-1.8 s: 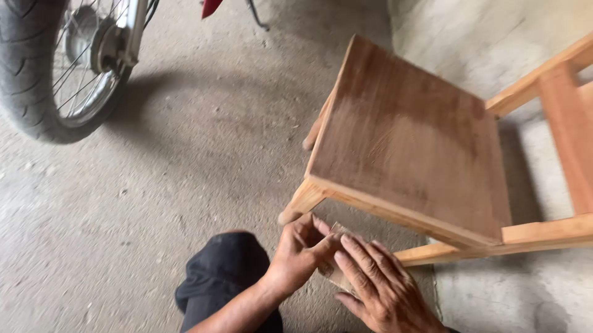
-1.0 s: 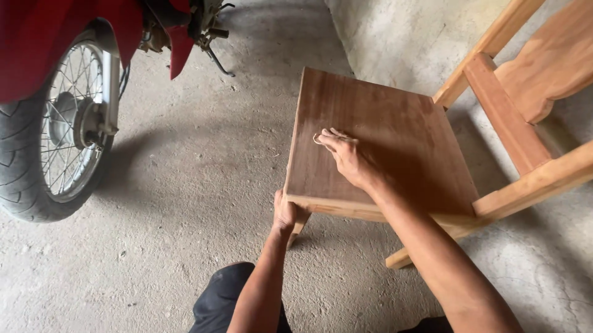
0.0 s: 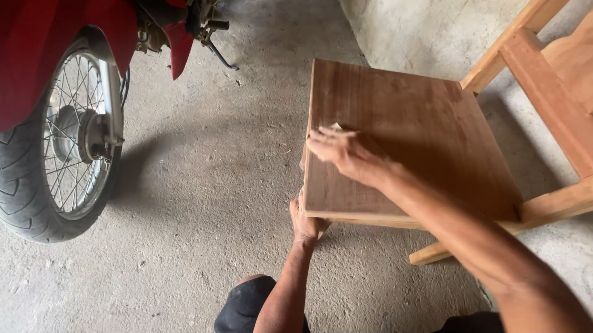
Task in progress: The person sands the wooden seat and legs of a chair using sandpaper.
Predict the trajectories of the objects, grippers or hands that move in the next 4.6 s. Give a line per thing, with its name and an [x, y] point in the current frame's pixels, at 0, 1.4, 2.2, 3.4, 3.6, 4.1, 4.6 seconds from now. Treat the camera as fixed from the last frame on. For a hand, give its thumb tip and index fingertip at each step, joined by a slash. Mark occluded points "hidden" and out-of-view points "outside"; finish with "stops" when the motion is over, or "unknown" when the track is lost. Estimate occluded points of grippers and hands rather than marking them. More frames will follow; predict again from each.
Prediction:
folded piece of sandpaper: [332, 133] [326, 171] [315, 189] [327, 191] [328, 191] [339, 196] [352, 198]
left hand: [314, 197]/[308, 190] [330, 219]/[306, 190] [321, 202]/[311, 191] [320, 205]/[314, 199] [324, 211]/[308, 198] [313, 204]/[308, 198] [318, 202]/[309, 194]
right hand: [323, 145]/[321, 148] [322, 188]/[310, 185] [312, 211]/[297, 208] [319, 218]/[308, 213] [329, 216]/[318, 215] [336, 228]/[325, 222] [346, 221]/[334, 220]

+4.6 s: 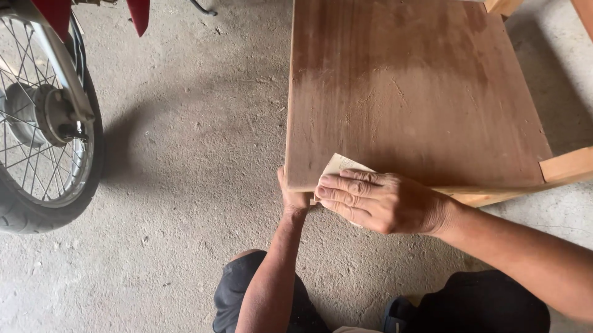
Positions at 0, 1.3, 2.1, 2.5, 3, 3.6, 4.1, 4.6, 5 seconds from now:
folded piece of sandpaper: [343, 174] [317, 170] [298, 155] [314, 156] [303, 156] [354, 112] [388, 100] [379, 101] [402, 152]
left hand: [313, 172]/[302, 163] [301, 170]/[300, 162] [285, 168]/[274, 160] [287, 158]/[280, 160] [300, 145]/[282, 151] [300, 162]/[298, 157] [289, 158]/[297, 149] [288, 160]/[295, 150] [289, 162]/[297, 156]
right hand: [338, 201]/[324, 202] [318, 205]/[300, 203] [299, 183]/[285, 185] [305, 185]/[293, 186] [297, 185]/[285, 184] [356, 141]/[350, 141] [386, 114]/[379, 104] [372, 118]/[359, 116] [390, 168]/[381, 163]

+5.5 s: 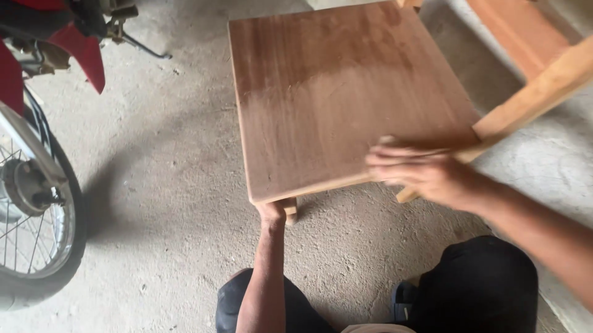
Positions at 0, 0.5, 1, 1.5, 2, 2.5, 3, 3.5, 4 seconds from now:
folded piece of sandpaper: [385, 154] [345, 158] [353, 152] [357, 152] [357, 152] [344, 154] [316, 160] [321, 161] [368, 151]
right hand: [383, 181]/[372, 177] [342, 185]/[331, 188] [347, 182]/[340, 182] [349, 184]/[341, 184] [352, 184]/[342, 184] [339, 186]/[330, 186] [314, 194]/[303, 195] [312, 195]/[305, 194] [352, 174]/[353, 174]

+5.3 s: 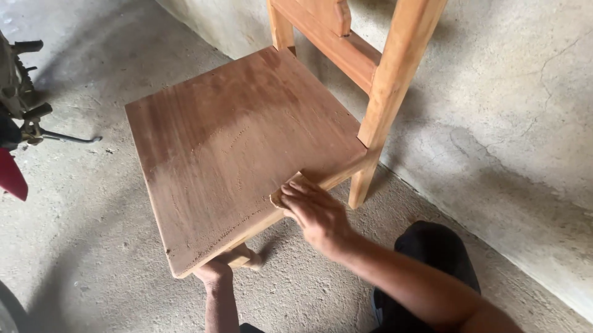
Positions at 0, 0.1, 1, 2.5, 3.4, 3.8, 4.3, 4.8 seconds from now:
folded piece of sandpaper: [287, 191] [302, 181] [287, 193] [260, 199] [326, 175] [287, 238] [268, 222] [306, 174]
left hand: [187, 248]/[196, 233] [185, 248]/[194, 233] [184, 248]/[193, 230] [197, 245]/[205, 233] [191, 256]/[207, 249] [267, 250]/[295, 235] [280, 205]/[274, 205] [325, 174]/[320, 171]
right hand: [291, 195]/[289, 191] [303, 182]/[301, 179] [292, 194]/[294, 194] [256, 205]/[254, 209] [325, 178]/[318, 179] [300, 279]/[298, 270] [422, 85]/[383, 91] [411, 96]/[383, 119]

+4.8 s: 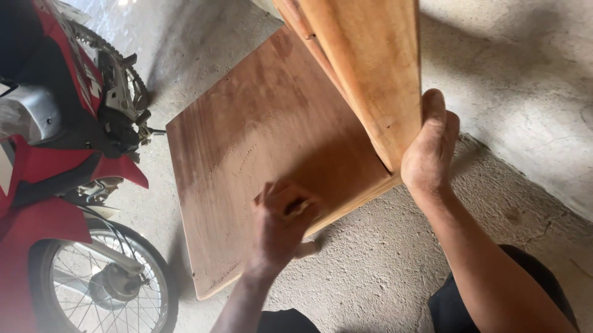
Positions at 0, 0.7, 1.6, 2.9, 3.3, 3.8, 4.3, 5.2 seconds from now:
folded piece of sandpaper: [296, 209] [328, 186] [309, 199] [348, 201] [325, 208] [326, 197] [313, 203] [293, 208]
left hand: [320, 207]/[315, 204] [351, 189]/[343, 184] [333, 202]/[324, 199] [362, 199]/[347, 202] [344, 202]/[331, 203] [352, 192]/[343, 191] [343, 202]/[329, 201] [310, 214]/[309, 210]
right hand: [442, 96]/[406, 127] [443, 102]/[409, 126] [442, 99]/[406, 121] [441, 99]/[403, 114] [436, 104]/[399, 127] [436, 105]/[397, 126] [433, 107]/[402, 128] [435, 102]/[416, 74]

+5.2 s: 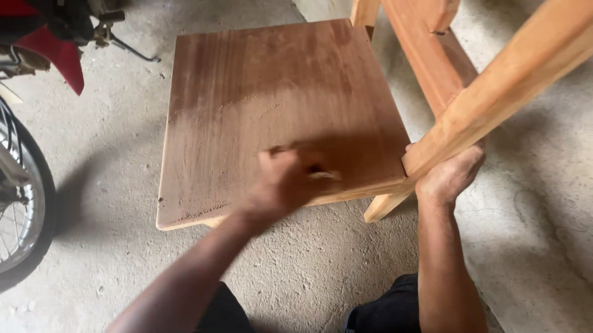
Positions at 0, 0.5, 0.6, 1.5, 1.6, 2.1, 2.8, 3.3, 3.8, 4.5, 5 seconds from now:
folded piece of sandpaper: [317, 173] [355, 170] [360, 224] [320, 249] [303, 201] [294, 135] [283, 185] [278, 171] [268, 154] [272, 190] [276, 202]
left hand: [335, 183]/[329, 180] [360, 173]/[351, 161] [358, 211]/[353, 206] [264, 304]/[248, 278] [196, 265]/[187, 255] [220, 199]/[223, 184] [230, 199]/[226, 186] [246, 202]/[229, 187] [215, 194]/[226, 190] [222, 200]/[227, 191] [224, 198]/[225, 189]
right hand: [479, 134]/[463, 110] [484, 138]/[469, 126] [485, 150]/[486, 148] [297, 180]/[311, 220] [285, 155]/[302, 191] [273, 98]/[291, 113] [261, 144]/[278, 157] [263, 130]/[277, 143] [249, 120]/[269, 137] [247, 145]/[267, 164] [251, 153]/[271, 169]

